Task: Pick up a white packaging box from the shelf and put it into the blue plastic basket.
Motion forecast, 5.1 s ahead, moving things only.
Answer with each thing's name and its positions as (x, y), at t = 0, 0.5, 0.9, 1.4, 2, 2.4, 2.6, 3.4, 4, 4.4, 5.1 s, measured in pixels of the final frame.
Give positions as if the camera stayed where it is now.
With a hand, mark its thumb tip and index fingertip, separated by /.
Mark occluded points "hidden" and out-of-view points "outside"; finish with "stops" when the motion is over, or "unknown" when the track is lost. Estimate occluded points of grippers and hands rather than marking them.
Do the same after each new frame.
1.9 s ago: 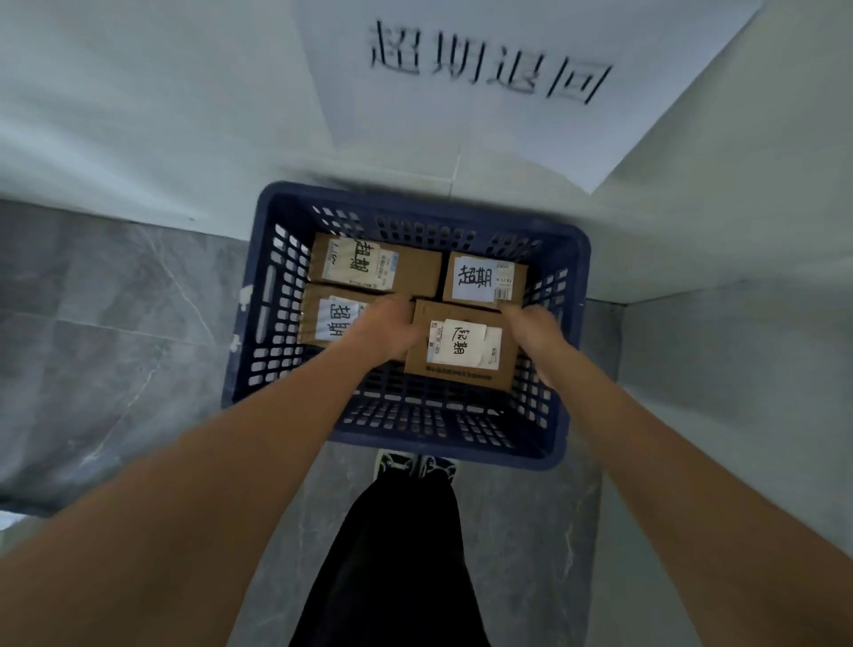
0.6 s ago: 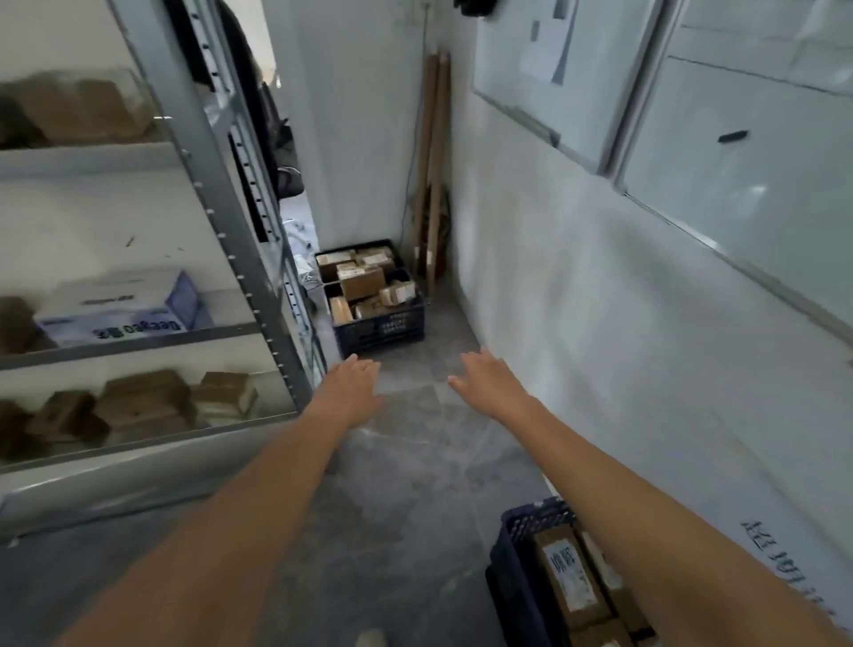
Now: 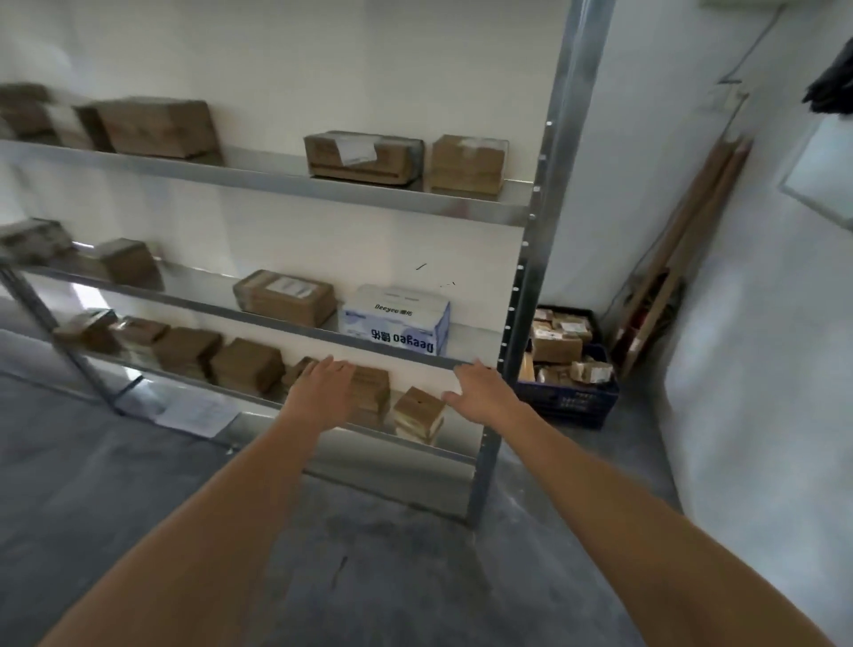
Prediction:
white and blue Deeyeo packaging box: (396, 321) (396, 321) (396, 321) (396, 321) (396, 321) (396, 321) (396, 321) (396, 321) (396, 316) (398, 296) (396, 295)
left hand: (348, 393)/(352, 367) (272, 336)/(267, 319) (248, 298)/(241, 285) (236, 277)/(236, 268) (244, 283)/(252, 283) (235, 278)/(244, 275) (235, 270)/(236, 271) (336, 264)/(340, 255) (352, 289)/(356, 299) (338, 268)/(355, 279) (348, 264)/(362, 280)
right hand: (441, 390)/(458, 385) (337, 333)/(352, 327) (313, 301)/(323, 292) (304, 284)/(330, 277) (319, 295)/(322, 297) (309, 288)/(315, 288) (309, 282)/(311, 288) (392, 291)/(409, 287) (435, 305)/(444, 317) (452, 296)/(448, 307) (439, 292)/(428, 300)

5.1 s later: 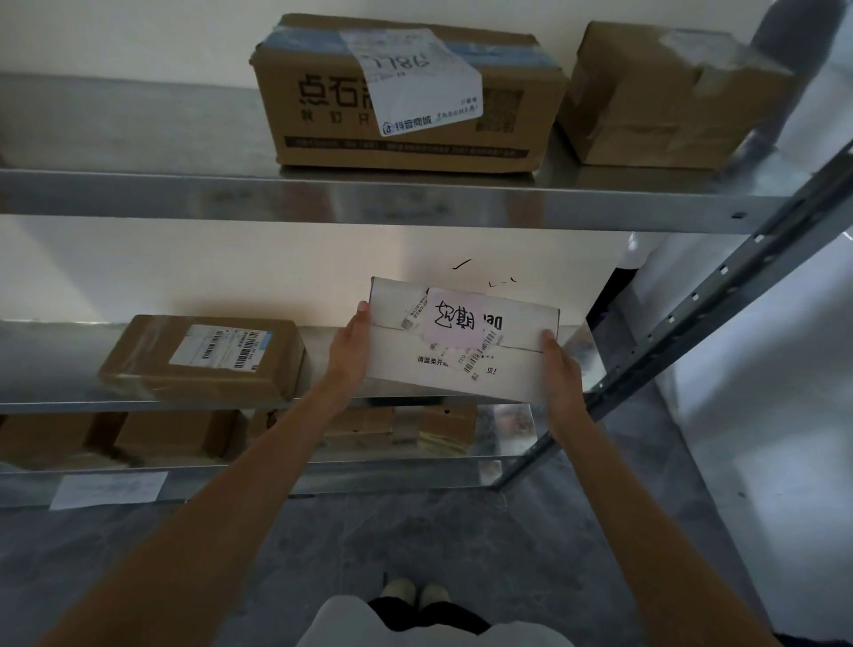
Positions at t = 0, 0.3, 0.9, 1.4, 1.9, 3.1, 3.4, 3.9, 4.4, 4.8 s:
white and blue Deeyeo packaging box: (461, 340) (468, 342) (503, 356) (576, 436) (767, 597) outside outside outside outside outside
left hand: (364, 303)/(387, 319) (373, 307)/(398, 322) (419, 305)/(433, 314) (509, 359)/(510, 370) (709, 478)/(707, 496) outside outside outside outside outside
right hand: (543, 331)/(525, 345) (551, 342)/(533, 346) (591, 371)/(572, 377) (677, 489)/(656, 479) outside outside outside outside outside outside

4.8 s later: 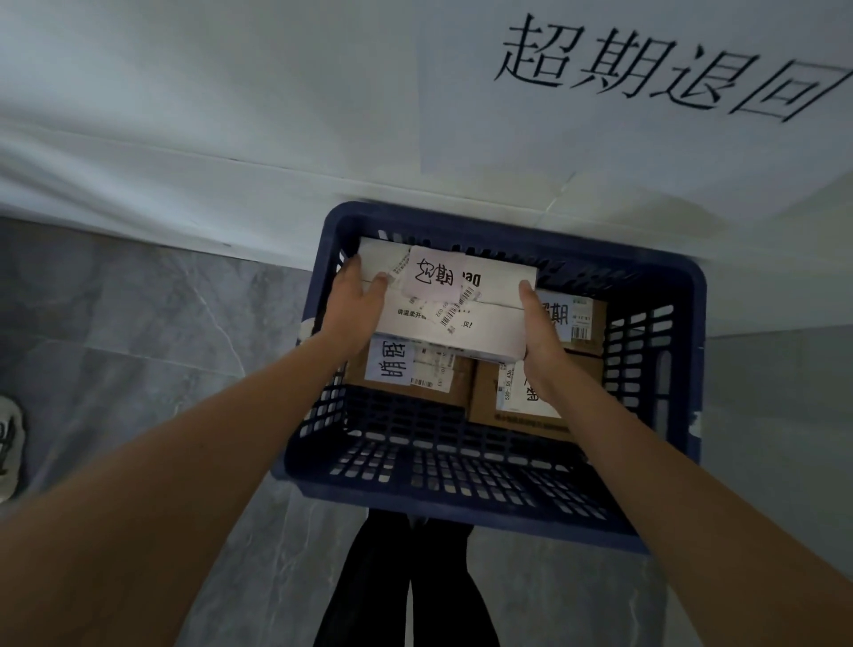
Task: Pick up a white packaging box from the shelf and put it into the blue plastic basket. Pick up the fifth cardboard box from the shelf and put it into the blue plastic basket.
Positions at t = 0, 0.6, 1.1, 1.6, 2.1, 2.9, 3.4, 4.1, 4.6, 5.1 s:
white and blue Deeyeo packaging box: (446, 299) (438, 307) (430, 322) (430, 322) hidden hidden hidden hidden hidden hidden
left hand: (381, 271)/(371, 259) (360, 267)/(350, 242) outside unknown
right hand: (520, 281)/(514, 298) (532, 275)/(566, 270) (273, 187)/(352, 28) unknown

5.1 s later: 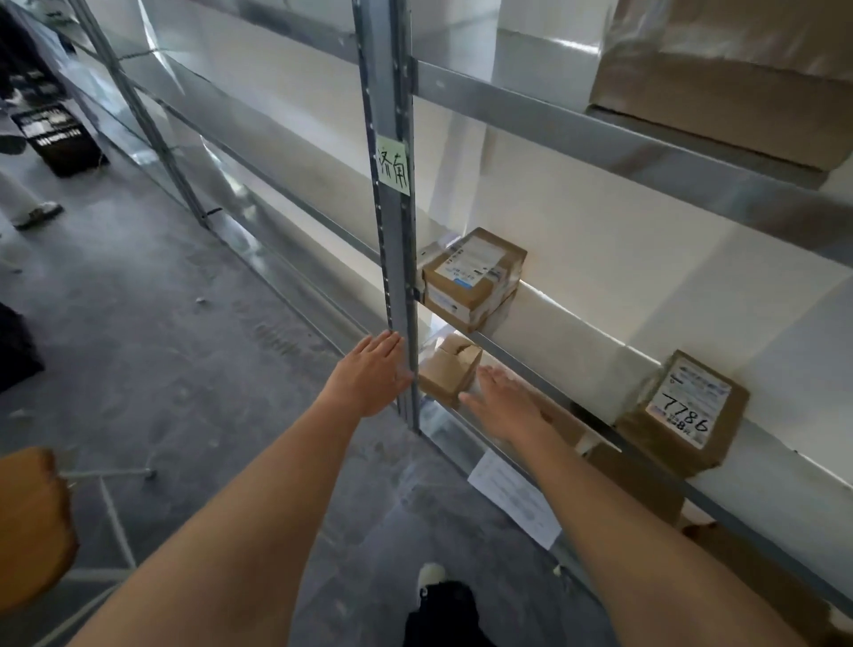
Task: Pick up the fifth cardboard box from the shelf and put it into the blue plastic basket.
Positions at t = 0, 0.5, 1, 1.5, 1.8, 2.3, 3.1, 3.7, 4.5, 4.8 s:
small cardboard box marked 7786: (449, 370) (449, 370) (449, 370) (455, 364) (457, 369) (451, 389) (456, 376) stops
oblong cardboard box with black logo and numbered label: (557, 419) (557, 419) (557, 419) (557, 419) (557, 419) (557, 419) (557, 419) (539, 423) (527, 434) (528, 435)
left hand: (412, 367)/(403, 328) (407, 357)/(406, 333) (426, 377)/(424, 361) (423, 365)/(428, 372) (424, 352)/(437, 348) (430, 364)/(438, 364) (445, 358)/(447, 361) (502, 396)/(504, 398) (484, 395)/(496, 398) (487, 401)/(494, 408)
right hand: (462, 389)/(480, 362) (438, 375)/(462, 370) (439, 390)/(459, 393) (460, 374)/(465, 381) (482, 367)/(466, 367) (474, 373)/(470, 376) (464, 372)/(465, 381) (566, 437)/(571, 448) (578, 447)/(562, 450) (572, 449)/(567, 457)

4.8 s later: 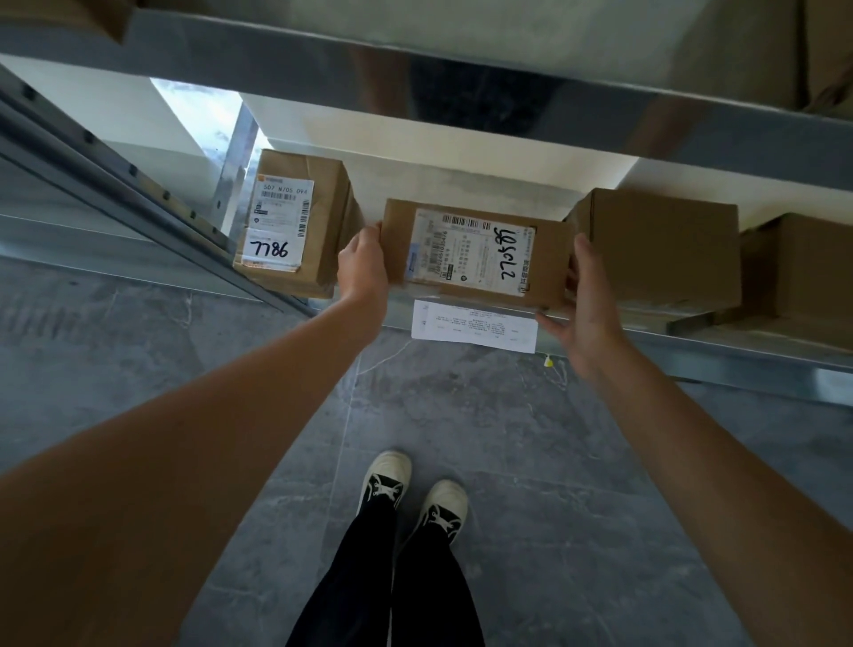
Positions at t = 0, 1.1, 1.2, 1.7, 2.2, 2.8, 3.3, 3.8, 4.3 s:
brown cardboard box with large 超期 note: (660, 253) (660, 253) (660, 253) (635, 247) (605, 271) (616, 306) (641, 295) (652, 287) (671, 316)
oblong cardboard box with black logo and numbered label: (476, 255) (454, 240) stops
left hand: (374, 237)/(395, 242) (381, 199)/(375, 171) (420, 194)/(421, 162) (606, 253)/(583, 245) (574, 260)/(569, 249) (614, 257)/(633, 271) (660, 295)/(614, 295) (683, 306)/(648, 324) (727, 298)/(700, 285)
right hand: (569, 238)/(553, 253) (541, 246)/(541, 240) (589, 240)/(592, 226) (726, 280)/(738, 279) (759, 275)/(738, 282) (797, 297)/(753, 301) (839, 298)/outside (809, 298)/(775, 290) (841, 347)/(803, 341)

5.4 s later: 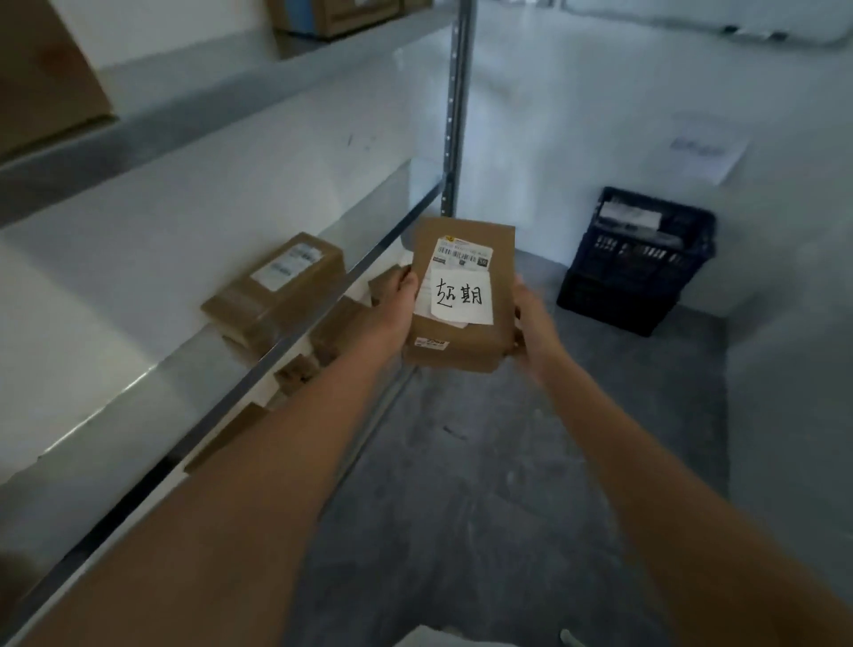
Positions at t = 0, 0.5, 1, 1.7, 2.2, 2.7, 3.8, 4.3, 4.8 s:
brown cardboard box with large 超期 note: (460, 293) (612, 182) (666, 140) (688, 164) (717, 159) (724, 186) (686, 226) stops
left hand: (411, 272)/(417, 267) (567, 154)/(572, 152) (634, 116)/(634, 117) (667, 140)/(676, 156) (701, 140)/(705, 153) (710, 174)/(703, 188) (675, 218)/(676, 227) (680, 198)/(668, 204) (690, 123)/(674, 122)
right hand: (511, 276)/(501, 289) (667, 188)/(655, 191) (714, 144)/(702, 150) (718, 167)/(710, 175) (742, 167)/(740, 173) (741, 198)/(734, 196) (697, 230)/(692, 236) (713, 204)/(709, 213) (714, 133)/(711, 138)

